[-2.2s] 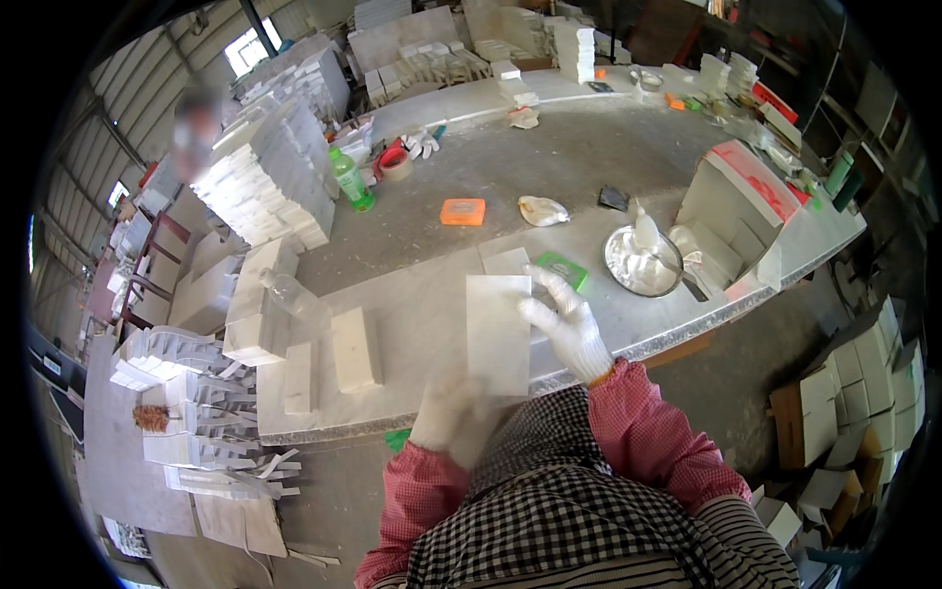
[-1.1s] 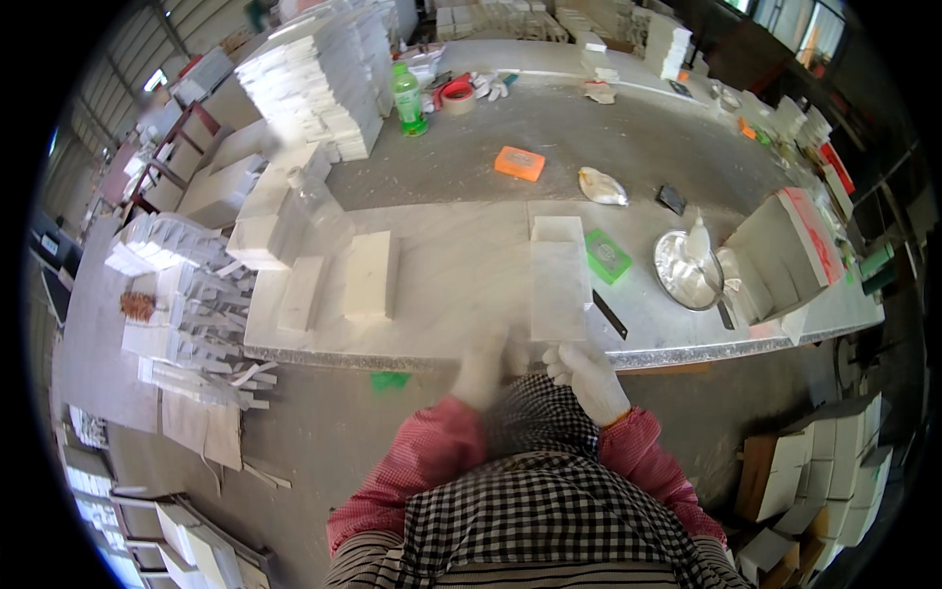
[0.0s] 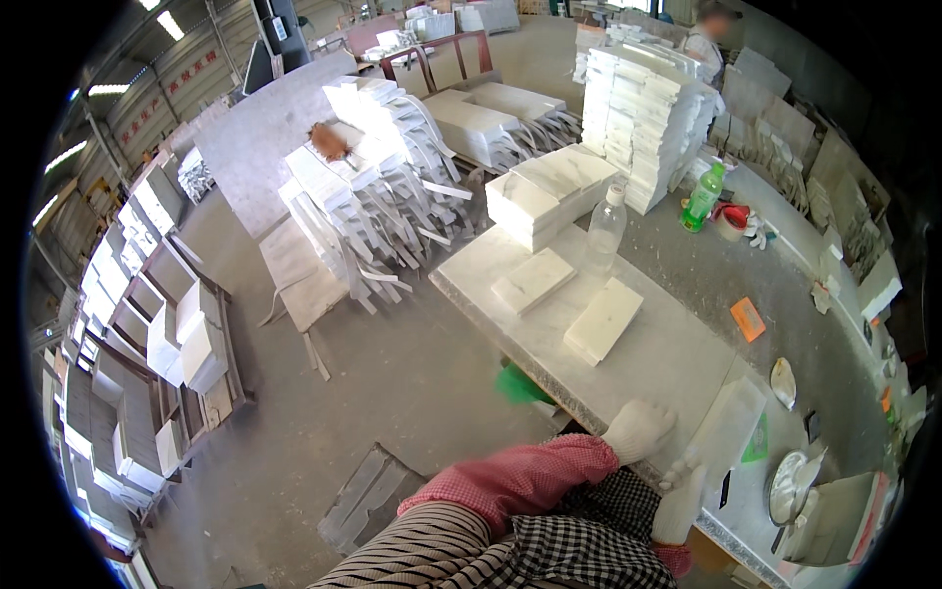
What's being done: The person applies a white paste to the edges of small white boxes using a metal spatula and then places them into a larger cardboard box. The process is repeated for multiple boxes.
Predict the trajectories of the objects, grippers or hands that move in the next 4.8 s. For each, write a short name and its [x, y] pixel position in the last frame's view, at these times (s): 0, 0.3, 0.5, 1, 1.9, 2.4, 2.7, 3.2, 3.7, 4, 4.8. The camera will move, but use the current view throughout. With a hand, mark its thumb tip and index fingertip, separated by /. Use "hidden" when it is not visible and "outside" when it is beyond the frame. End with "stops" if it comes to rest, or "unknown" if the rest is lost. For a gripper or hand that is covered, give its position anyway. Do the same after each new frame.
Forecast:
white rectangular tile: [730, 428] [728, 438] [737, 449] outside outside outside [805, 581] stops
white rectangular tile: [739, 418] [739, 418] [739, 418] [739, 418] [739, 418] [739, 418] [739, 418] [739, 418] [741, 428] [750, 433] [719, 456]
left hand: [668, 429]/[661, 424] [663, 437]/[656, 434] [661, 425]/[650, 422] [656, 415]/[654, 406] [652, 411]/[649, 405] [658, 419]/[656, 414] [659, 422]/[656, 416] [685, 451]/[701, 424] [693, 473]/[709, 442] [708, 446]/[708, 433] [701, 438]/[703, 440]
right hand: [707, 466]/[688, 456] [692, 475]/[680, 465] [688, 478]/[679, 474] outside/[707, 584] [796, 573]/[782, 575] outside/[780, 588] [774, 577]/[769, 577] [745, 464]/[738, 455] [745, 452]/[734, 448] [743, 466]/[737, 452] [710, 480]/[706, 470]

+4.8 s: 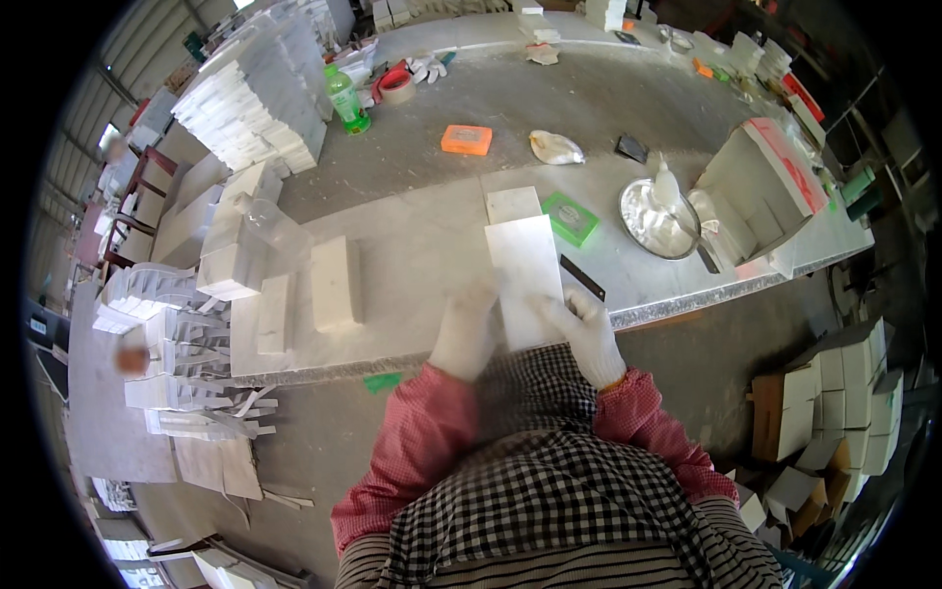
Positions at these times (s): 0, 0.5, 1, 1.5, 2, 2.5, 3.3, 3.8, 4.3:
white rectangular tile: [527, 281] [531, 296] [537, 299] [545, 311] [549, 327] [551, 335] [514, 335] [556, 348] [611, 309]
flat metal spatula blade: [583, 277] [583, 277] [583, 277] [583, 277] [583, 277] [583, 277] [577, 275] [605, 299] [668, 257]
left hand: [497, 283]/[508, 278] [489, 253]/[507, 259] [524, 270]/[536, 276] [531, 278]/[541, 282] [531, 285]/[544, 300] [554, 312]/[562, 300] [505, 310]/[514, 302] [552, 319]/[560, 313] [608, 283]/[608, 285]
right hand: [545, 305]/[537, 299] [551, 322]/[541, 312] [545, 330]/[543, 319] [548, 297]/[578, 254] [554, 289]/[569, 277] [572, 282]/[573, 274] [586, 291]/[590, 274] [617, 322]/[616, 305] [681, 274]/[678, 271]

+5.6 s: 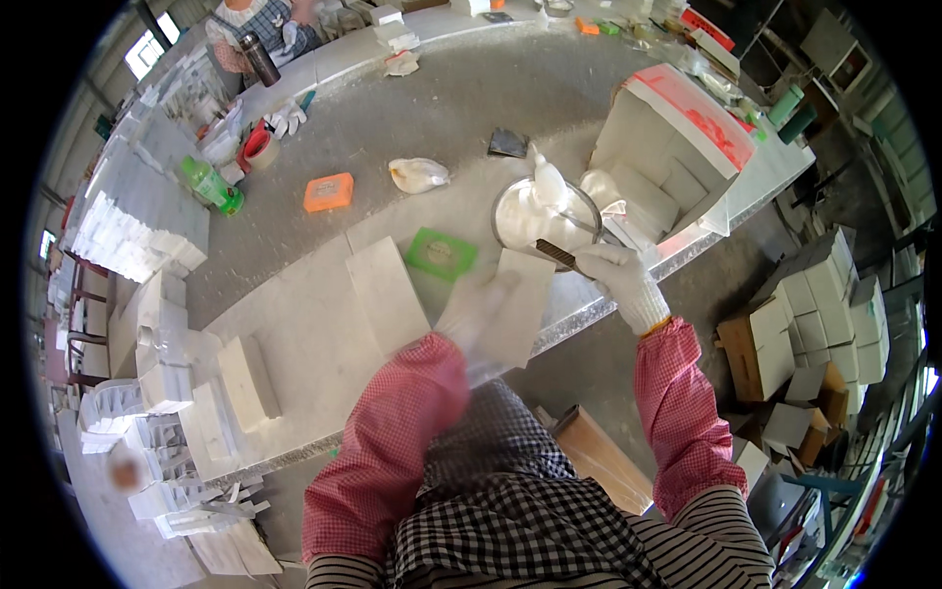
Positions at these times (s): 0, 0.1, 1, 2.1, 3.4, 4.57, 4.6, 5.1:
left hand: [514, 274]/[517, 277] [513, 275]/[516, 278] [513, 275]/[516, 276] [487, 278]/[493, 274] [623, 383]/[624, 359] [673, 369]/[668, 352] [672, 365]/[668, 348] [672, 334]/[666, 318]
right hand: [582, 259]/[575, 262] [577, 266]/[571, 269] [574, 273]/[573, 265] [525, 311]/[531, 294] [537, 320]/[547, 299] [602, 330]/[606, 320] [606, 330]/[609, 320] [648, 335]/[639, 324]

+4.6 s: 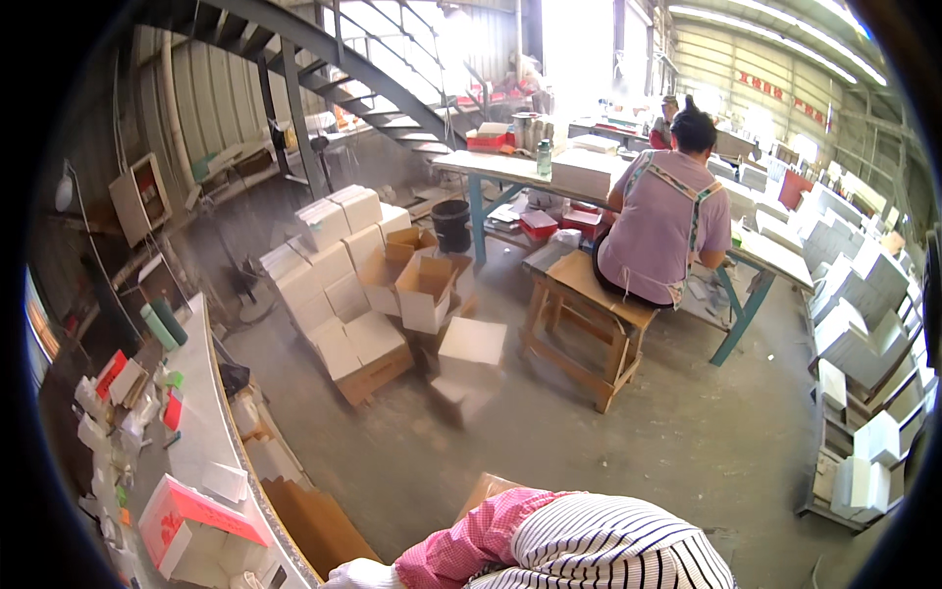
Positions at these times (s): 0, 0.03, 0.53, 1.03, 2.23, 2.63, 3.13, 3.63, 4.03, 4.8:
left hand: [348, 534]/[341, 531] [346, 534]/[339, 532] [327, 530]/[321, 529] [318, 547]/[310, 546] outside outside outside outside outside outside
right hand: outside outside [321, 575]/[321, 574] [328, 571]/[326, 569] outside outside outside outside outside outside

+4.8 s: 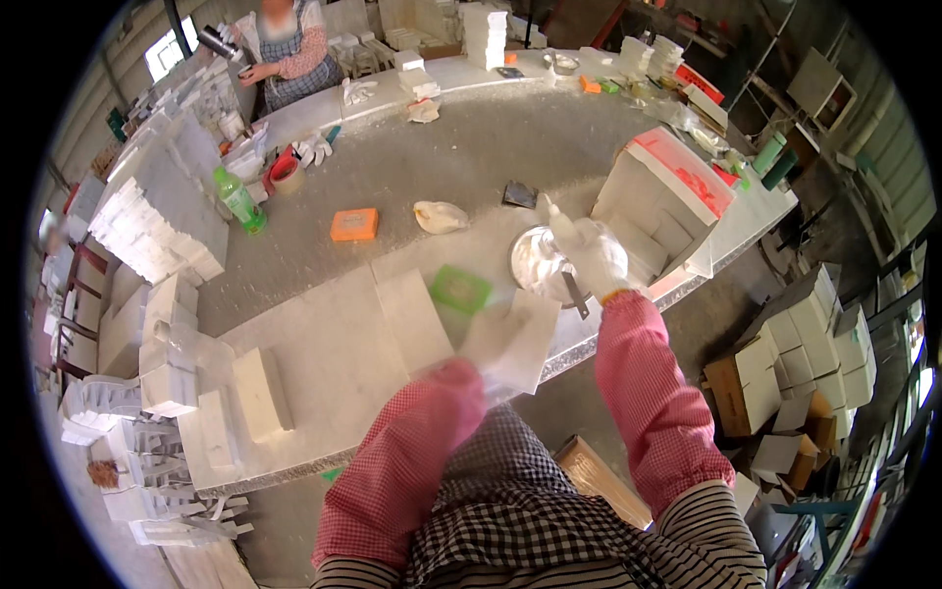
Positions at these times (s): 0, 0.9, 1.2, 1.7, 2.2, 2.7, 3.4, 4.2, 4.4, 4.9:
small white squeeze bottle: [564, 230] [558, 316] [557, 315] [558, 314] [558, 315] [558, 315] [567, 240] [553, 227] stops
flat metal spatula blade: [613, 286] [613, 286] [613, 286] [613, 286] [613, 286] [613, 286] [598, 276] [579, 265] [590, 270] [589, 272]
left hand: [526, 315]/[528, 311] [525, 310]/[530, 319] [523, 310]/[530, 317] [523, 310]/[529, 317] [524, 313]/[528, 320] [524, 311]/[531, 317] [532, 336]/[531, 318] [526, 310]/[531, 309] stops
right hand: [563, 242]/[564, 226] [566, 321]/[568, 316] [562, 319]/[569, 312] [561, 319]/[567, 311] [562, 318]/[567, 313] [563, 319]/[568, 314] [563, 242]/[567, 236] [573, 274]/[582, 264] [577, 303]/[588, 282] [575, 306]/[579, 279]

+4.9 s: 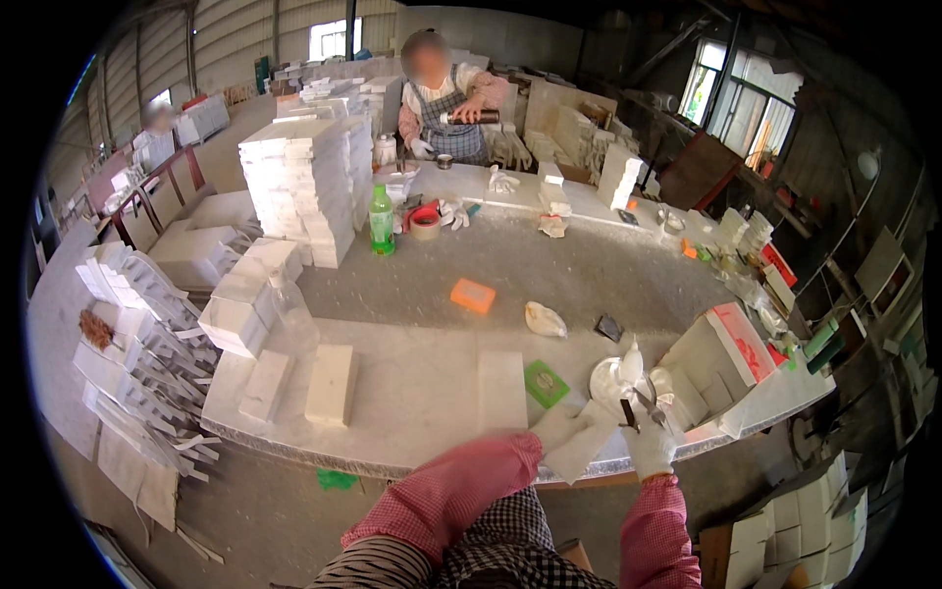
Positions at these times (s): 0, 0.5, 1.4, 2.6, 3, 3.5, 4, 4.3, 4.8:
white rectangular tile: [580, 442] [583, 442] [508, 399] [533, 397] [587, 391] [529, 396] [525, 406] stops
flat metal spatula blade: [629, 414] [653, 407] [576, 443] [579, 430] [604, 453] [585, 445] [563, 403] [556, 395] [554, 396]
left hand: [591, 420]/[593, 422] [593, 421]/[594, 420] [521, 389]/[517, 383] [536, 424]/[532, 374] [580, 418]/[594, 375] [530, 424]/[529, 370] [529, 433]/[533, 377] stops
right hand: [626, 430]/[636, 411] [650, 424]/[652, 426] [575, 464]/[574, 448] [577, 448]/[567, 451] [595, 472]/[586, 469] [581, 461]/[573, 462] [562, 417]/[558, 422] [558, 408]/[554, 415] [558, 405]/[555, 417]

